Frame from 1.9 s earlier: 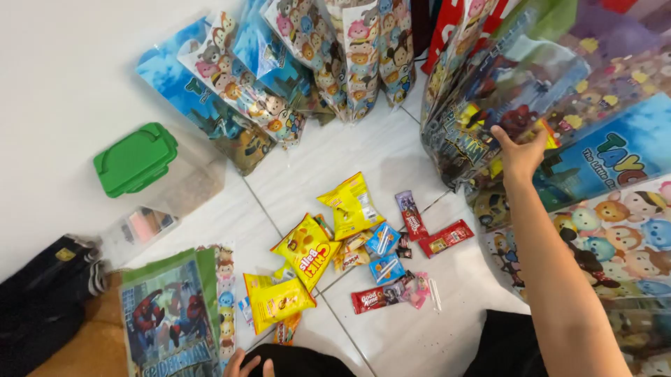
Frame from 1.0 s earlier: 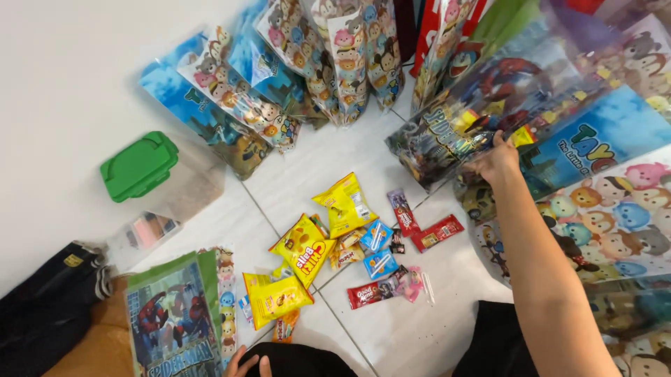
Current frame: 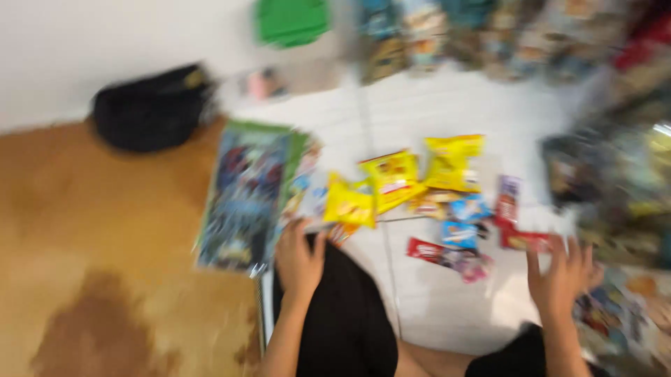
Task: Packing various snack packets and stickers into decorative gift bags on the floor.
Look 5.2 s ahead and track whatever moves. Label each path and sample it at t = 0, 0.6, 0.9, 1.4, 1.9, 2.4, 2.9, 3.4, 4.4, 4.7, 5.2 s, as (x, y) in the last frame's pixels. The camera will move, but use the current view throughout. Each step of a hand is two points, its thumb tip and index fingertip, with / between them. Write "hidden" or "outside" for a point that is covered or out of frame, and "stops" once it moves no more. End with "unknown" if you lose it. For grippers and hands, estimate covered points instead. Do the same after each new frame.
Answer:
Spider-Man gift bag: (243, 201) (238, 195) (235, 197) (290, 178) (476, 262) (494, 258) (496, 259) (493, 258) (504, 257) (497, 258) (474, 248)
left hand: (321, 235)/(308, 221) (280, 206)/(269, 197) (277, 204)/(270, 196) (315, 196)/(330, 189) (432, 279)/(422, 281) (429, 280)/(434, 261) (448, 315)/(456, 294) (425, 289)/(432, 286) (424, 295)/(451, 281) (374, 229)/(383, 206) (327, 204)/(330, 187)
right hand: (532, 250)/(552, 236) (466, 329)/(469, 316) (469, 329)/(473, 316) (469, 327)/(472, 312) (521, 326)/(524, 306) (457, 314)/(472, 307) (458, 310)/(472, 300) (452, 330)/(484, 291) (475, 325)/(478, 297) (472, 324)/(476, 296) (471, 316)/(474, 295)

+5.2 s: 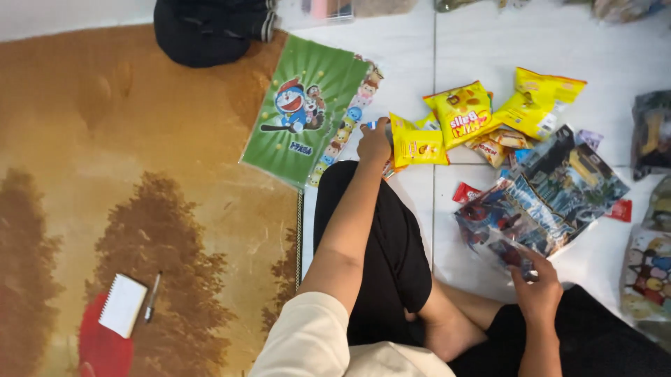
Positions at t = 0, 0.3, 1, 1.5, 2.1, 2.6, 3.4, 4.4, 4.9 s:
Spider-Man gift bag: (540, 199) (535, 203) (532, 209) (537, 213) (536, 213) (507, 238) (558, 224) (555, 220) (536, 200)
small blue milk carton: (372, 126) (383, 109) (489, 259) stops
red Good Time cookie packet: (465, 194) (465, 194) (465, 194) (465, 194) (464, 200) (532, 236) (528, 260) (505, 251) (510, 245)
left hand: (382, 138)/(387, 122) (392, 117)/(371, 99) (491, 246)/(497, 247) (454, 176)/(461, 160) (459, 207)/(461, 191) (497, 219)/(500, 216) (515, 251)/(520, 251) (489, 235)/(490, 234) (488, 228)/(502, 226)
right hand: (515, 269)/(523, 249) (511, 268)/(521, 248) (495, 273)/(508, 247) (500, 272)/(517, 244) (503, 269)/(521, 244) (499, 271)/(517, 248) (502, 273)/(520, 245) (512, 276)/(527, 249) (529, 278)/(530, 246)

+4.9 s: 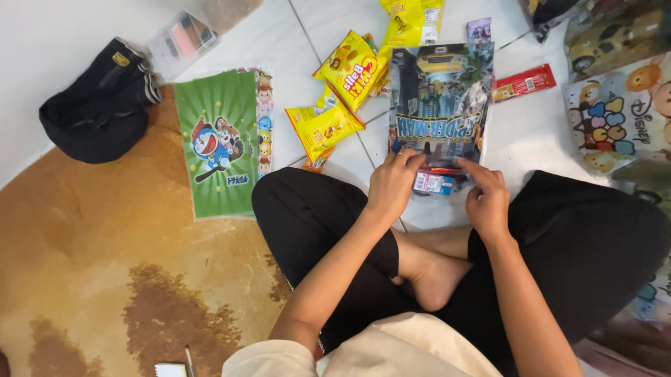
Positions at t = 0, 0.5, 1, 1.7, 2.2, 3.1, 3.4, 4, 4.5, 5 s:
Spider-Man gift bag: (440, 117) (447, 115) (465, 113) (487, 116) (482, 112) (484, 116) (485, 114) (471, 113) (454, 113) (459, 113)
red Good Time cookie packet: (440, 171) (446, 168) (452, 163) (461, 158) (461, 158) (461, 158) hidden hidden hidden hidden
small blue milk carton: hidden hidden hidden (417, 113) (374, 142) (365, 146) stops
small orange snack packet: (390, 93) (390, 93) (390, 93) (390, 93) (390, 93) (422, 118) (424, 130) (428, 151) stops
yellow Chiki Balls bag: (324, 124) (324, 124) (324, 124) (324, 124) (324, 124) (324, 124) (324, 124) (324, 124) (340, 110) (333, 111)
left hand: (411, 167)/(421, 158) (424, 166)/(433, 168) (425, 172)/(443, 167) (419, 131)/(413, 103) (376, 160)/(369, 138) (436, 133)/(427, 122) (471, 157)/(475, 163) (337, 139)/(326, 110) (334, 151)/(320, 140) (316, 133)/(294, 107)
right hand: (477, 190)/(459, 161) (483, 187)/(469, 156) (497, 188)/(487, 154) (501, 187)/(497, 152) (497, 185)/(495, 149) (496, 184)/(492, 151) (494, 182)/(495, 149) (488, 189)/(482, 153) (476, 184)/(471, 150) (485, 186)/(481, 151)

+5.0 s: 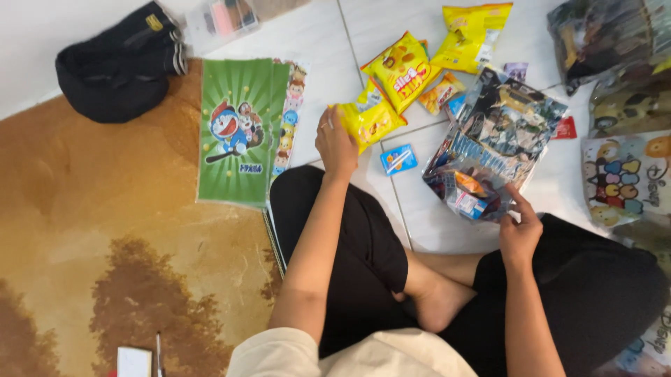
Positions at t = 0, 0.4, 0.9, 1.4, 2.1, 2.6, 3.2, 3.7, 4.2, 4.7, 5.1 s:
Spider-Man gift bag: (495, 145) (496, 143) (501, 142) (504, 143) (453, 135) (447, 133) (440, 135) (432, 134) stops
yellow Chiki Balls bag: (370, 118) (352, 124) stops
small pink candy packet: hidden hidden hidden hidden (497, 163) (497, 163) (484, 164) (474, 164) (507, 162) (436, 194) (450, 198)
left hand: (349, 137)/(334, 106) (412, 109)/(418, 73) (412, 114)/(406, 83) (425, 108)/(414, 87) (400, 146)/(392, 137) (408, 149)/(400, 142) (407, 185)/(417, 182) stops
right hand: (506, 218)/(510, 185) (504, 218)/(508, 186) (501, 215)/(508, 184) (501, 213)/(508, 180) (465, 205)/(464, 172) (465, 208)/(462, 178) (491, 173)/(487, 144) (478, 175)/(476, 154) (501, 166)/(506, 159) (432, 198)/(431, 183) (489, 120)/(495, 106)

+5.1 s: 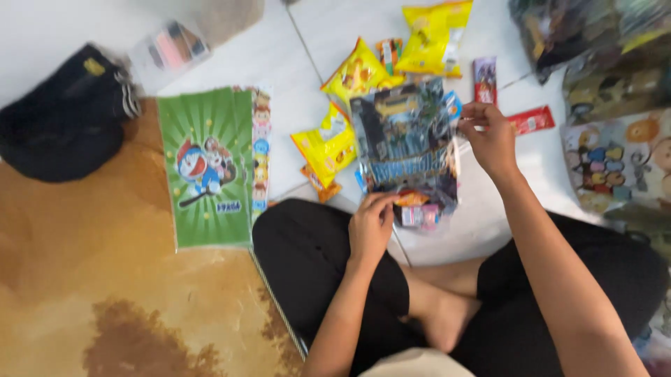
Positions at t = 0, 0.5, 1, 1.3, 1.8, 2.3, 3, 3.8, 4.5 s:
Spider-Man gift bag: (407, 152) (407, 150) (409, 150) (407, 157) (402, 154) (400, 150) (424, 185) (470, 240) (481, 122)
yellow Chiki Balls bag: (434, 39) (433, 37) (469, 22) (502, 85) (443, 210) (432, 210) (437, 227) (508, 321) (507, 155)
left hand: (390, 206)/(399, 199) (390, 204)/(404, 193) (392, 203)/(405, 193) (394, 208)/(400, 199) (389, 214)/(395, 202) (388, 216)/(393, 204) (384, 213)/(379, 200) (436, 302)/(355, 172) (446, 137)/(430, 161)
right hand: (463, 124)/(467, 109) (433, 39)/(461, 35) (465, 47)/(481, 23) (496, 113)/(511, 67) (447, 220)/(460, 198) (447, 219)/(442, 190) (498, 213)/(514, 191) (607, 225)/outside (583, 162)/(595, 155)

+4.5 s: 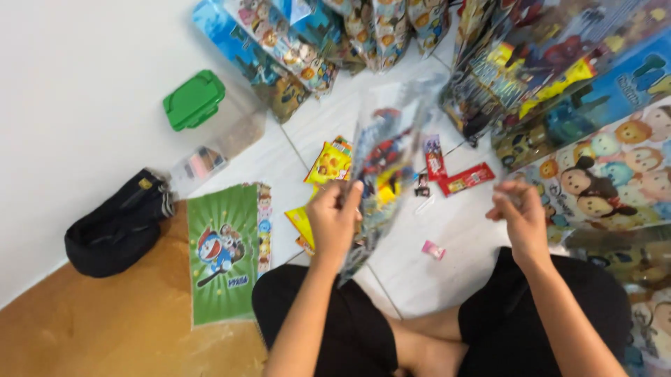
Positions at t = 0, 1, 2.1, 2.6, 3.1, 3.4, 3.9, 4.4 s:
Spider-Man gift bag: (383, 173) outside hidden hidden hidden hidden hidden hidden
green Doraemon gift bag: (220, 252) (220, 252) (215, 249) (229, 243) (392, 241) (385, 219) (392, 219) (406, 215)
left hand: (358, 184)/(354, 201) (419, 71)/(426, 58) (246, 255)/(241, 253) (261, 233)/(262, 232) (363, 264)/(369, 272) (336, 240)/(343, 232) (386, 267)/(388, 264) (403, 287)/(408, 264)
right hand: (498, 195)/(504, 189) (480, 213)/(476, 205) (497, 245)/(496, 237) (485, 246)/(485, 237) (475, 233)/(467, 227) (455, 252)/(455, 240) (431, 261)/(433, 258) (444, 254)/(441, 256)

